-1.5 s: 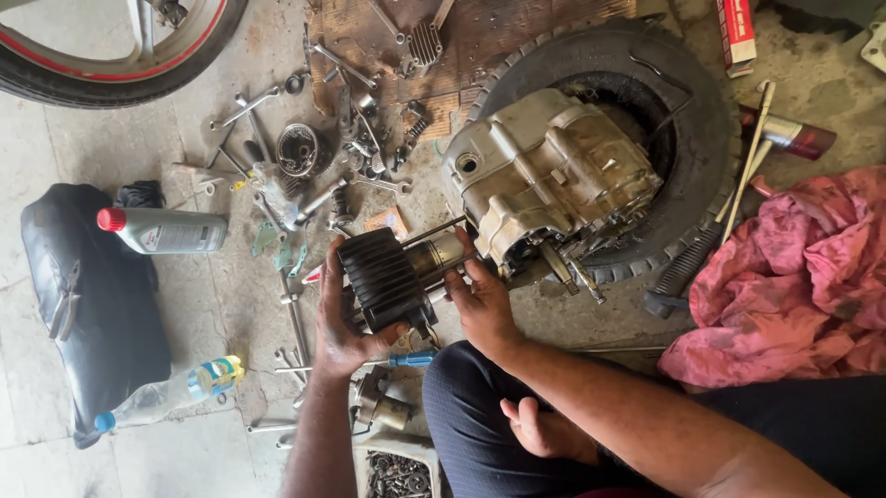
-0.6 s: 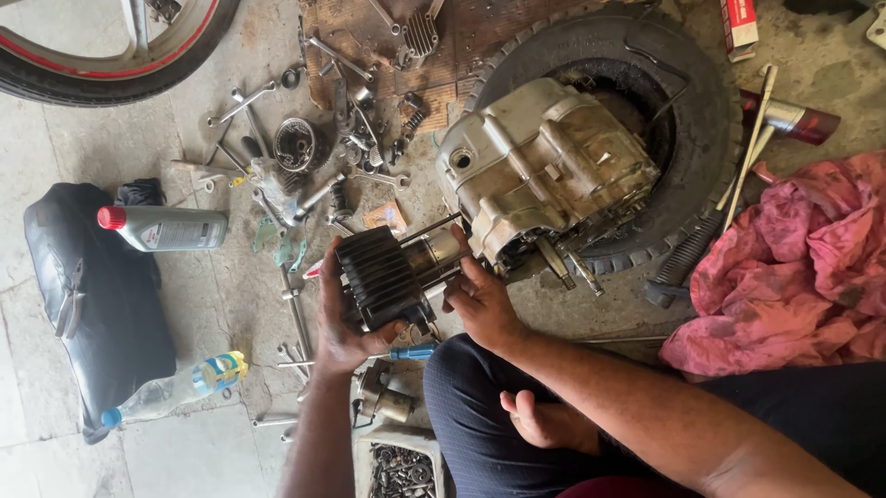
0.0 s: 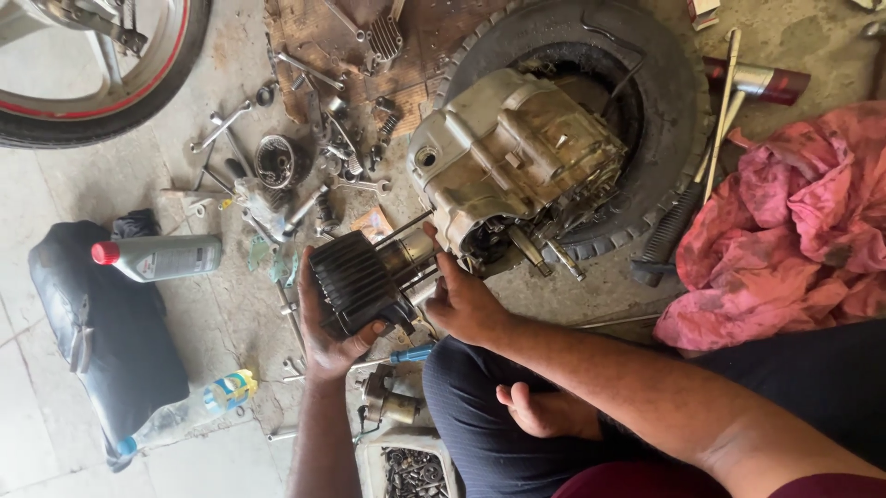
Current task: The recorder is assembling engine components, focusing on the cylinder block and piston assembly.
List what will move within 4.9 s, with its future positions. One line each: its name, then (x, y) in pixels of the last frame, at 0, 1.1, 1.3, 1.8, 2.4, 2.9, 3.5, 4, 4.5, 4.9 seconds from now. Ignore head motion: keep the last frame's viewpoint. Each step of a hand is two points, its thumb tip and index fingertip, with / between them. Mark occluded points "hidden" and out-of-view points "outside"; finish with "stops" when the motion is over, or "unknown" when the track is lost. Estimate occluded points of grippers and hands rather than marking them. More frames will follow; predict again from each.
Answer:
black finned cylinder block: (356, 284) (358, 289) (356, 290) (371, 285) (393, 284) stops
left hand: (378, 330)/(310, 245) (383, 341)/(312, 255) (384, 342)/(311, 256) (389, 341)/(353, 237) (401, 330)/(409, 248) (399, 330)/(408, 248) (401, 327)/(412, 246) (402, 328)/(413, 248) (402, 335)/(417, 248) (400, 331)/(406, 241)
right hand: (431, 304)/(434, 224) (426, 313)/(434, 230) (426, 312)/(432, 229) (425, 301)/(435, 246) (428, 299)/(441, 240) (430, 301)/(444, 236) (435, 303)/(446, 234) (433, 304)/(441, 245) stops

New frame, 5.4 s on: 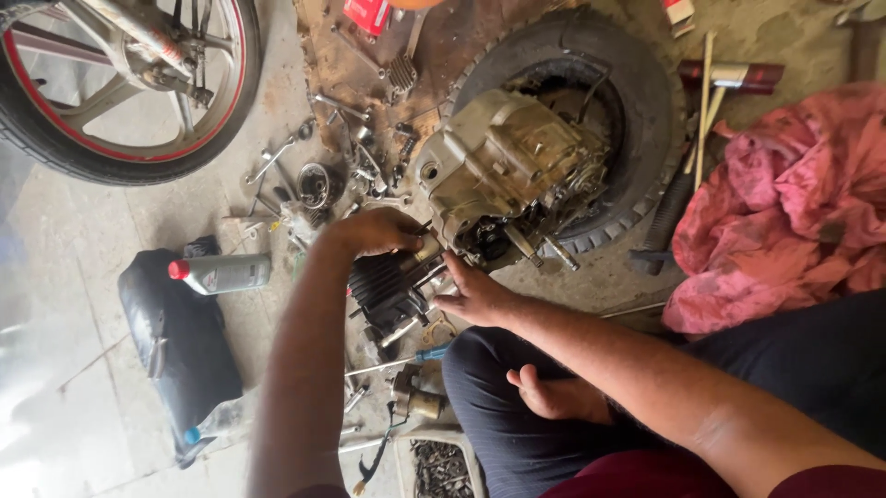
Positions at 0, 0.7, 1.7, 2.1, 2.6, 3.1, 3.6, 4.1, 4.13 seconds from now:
long screwdriver with dark red handle: (633, 308) (633, 308) (633, 308) (630, 300) (590, 298) (532, 312) (503, 289) (509, 270) (510, 270)
left hand: (422, 239)/(420, 224) (415, 244)/(405, 235) (428, 226)/(408, 241) (429, 223)/(417, 233) (420, 230)/(418, 238) (416, 235)/(421, 235) (413, 238)/(416, 241) (419, 243)/(414, 245) (420, 243)/(415, 244)
right hand: (432, 299)/(444, 245) (467, 333)/(455, 276) (679, 254)/(684, 248) (684, 271)/(694, 269) (721, 315)/(724, 270) (650, 361)/(643, 317) (612, 314)/(585, 271) (616, 281)/(591, 253) (617, 281)/(592, 253)

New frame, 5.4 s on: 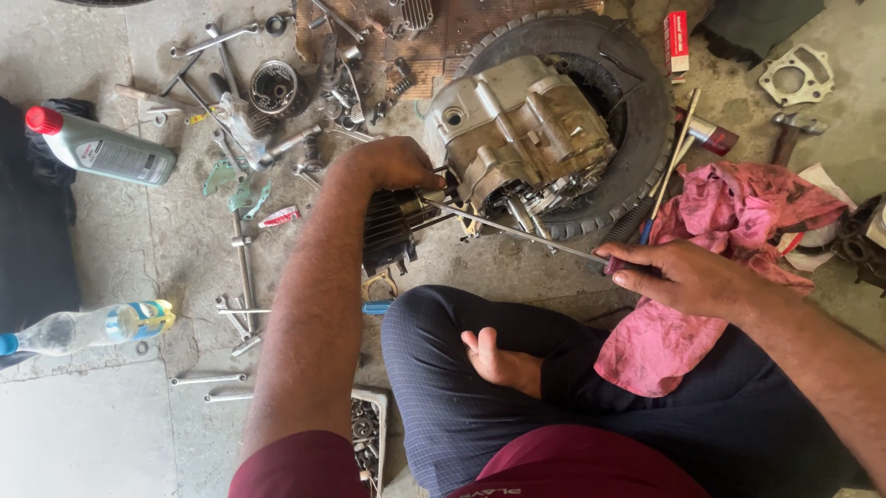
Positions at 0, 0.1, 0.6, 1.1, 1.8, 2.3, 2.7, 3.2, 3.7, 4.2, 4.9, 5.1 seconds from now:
long screwdriver with dark red handle: (540, 241) (541, 240) (541, 240) (543, 242) (548, 242) (546, 250) (584, 294) (563, 273) stops
left hand: (441, 188)/(428, 184) (441, 190)/(427, 184) (442, 190)/(430, 183) (440, 192)/(429, 184) (450, 194)/(431, 187) (449, 201)/(431, 193) (452, 197)/(436, 192) (449, 190)/(436, 177) (454, 189)/(440, 178) (454, 189)/(437, 171) (398, 296)/(341, 199) (398, 286)/(337, 194)
right hand: (616, 283)/(600, 248) (616, 283)/(598, 247) (614, 281)/(600, 247) (619, 283)/(601, 248) (620, 289)/(600, 241) (621, 302)/(601, 254) (650, 334)/(654, 312) (466, 279)/(459, 228) (452, 271)/(456, 200) (438, 272)/(452, 198) (463, 276)/(453, 214) (460, 271)/(445, 207)

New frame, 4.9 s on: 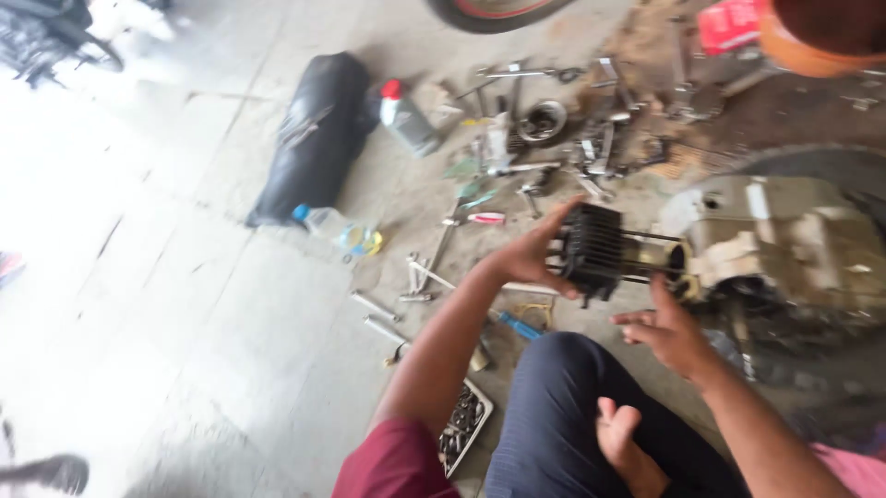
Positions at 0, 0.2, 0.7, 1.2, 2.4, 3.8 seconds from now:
black finned cylinder block: (592, 250) (597, 241) (598, 229) (601, 223) (614, 226) (640, 235)
left hand: (572, 296)/(580, 194) (575, 290)/(580, 188) (578, 278)/(589, 172) (579, 268)/(586, 169) (586, 266)/(593, 172) (578, 228)/(619, 224)
right hand: (627, 326)/(654, 269) (631, 319)/(654, 258) (620, 315)/(656, 260) (629, 317)/(664, 256) (629, 312)/(662, 254) (610, 219)/(664, 206)

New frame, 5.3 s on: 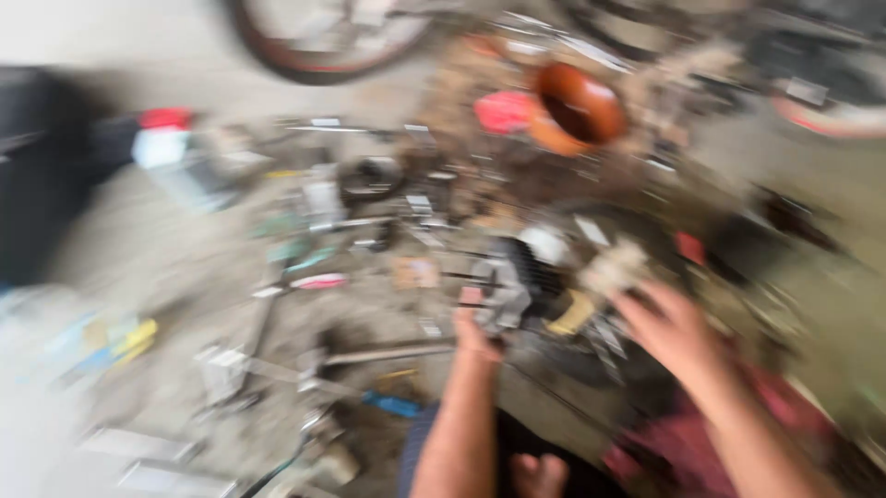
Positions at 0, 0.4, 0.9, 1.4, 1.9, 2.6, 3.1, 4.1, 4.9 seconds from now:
black finned cylinder block: (515, 285) (522, 282) (505, 273) (524, 262) (511, 262) (519, 255) (516, 255) (515, 254) (524, 257)
left hand: (471, 287)/(490, 281) (477, 290)/(511, 279) (467, 280)/(492, 274) (454, 278)/(391, 226) (509, 308)/(478, 208) (515, 304)/(490, 202) (507, 299)/(489, 206) (507, 298)/(491, 206) (511, 309)/(505, 208)
right hand: (612, 301)/(612, 296) (599, 313)/(602, 329) (585, 298)/(594, 313) (576, 279)/(585, 290) (573, 282)/(581, 294) (574, 282)/(577, 297) (576, 277)/(572, 303) (580, 281)/(582, 299) (582, 286)/(586, 301)

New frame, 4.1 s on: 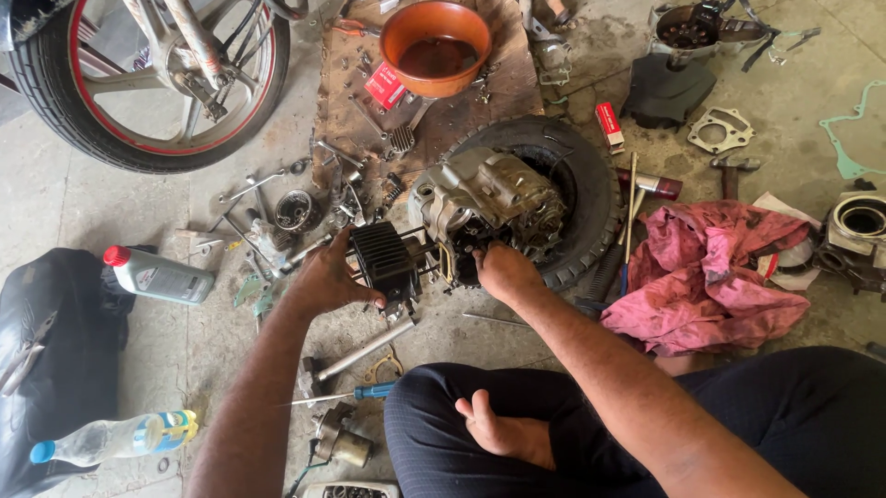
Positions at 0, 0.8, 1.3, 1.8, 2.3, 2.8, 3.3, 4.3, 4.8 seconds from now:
black finned cylinder block: (383, 259) (390, 259) (399, 257) (402, 260) (400, 259) (397, 260) (393, 274) (414, 229) (405, 209)
metal engine crankcase: (487, 206) (487, 206) (487, 206) (487, 206) (487, 206) (487, 206) (482, 229) (490, 238) (486, 206)
left hand: (384, 303)/(347, 225) (392, 310)/(352, 224) (400, 309)/(357, 227) (401, 305)/(360, 231) (399, 305)/(363, 228) (405, 309)/(359, 228) (356, 295)/(365, 268) (379, 241)/(377, 220) (373, 253)/(369, 216)
right hand: (474, 252)/(491, 266) (478, 256)/(496, 265) (478, 260)/(499, 269) (479, 268)/(498, 268) (479, 269)/(499, 272) (476, 270)/(486, 278) (345, 240)/(349, 217) (378, 187)/(387, 172) (620, 197)/(621, 211)

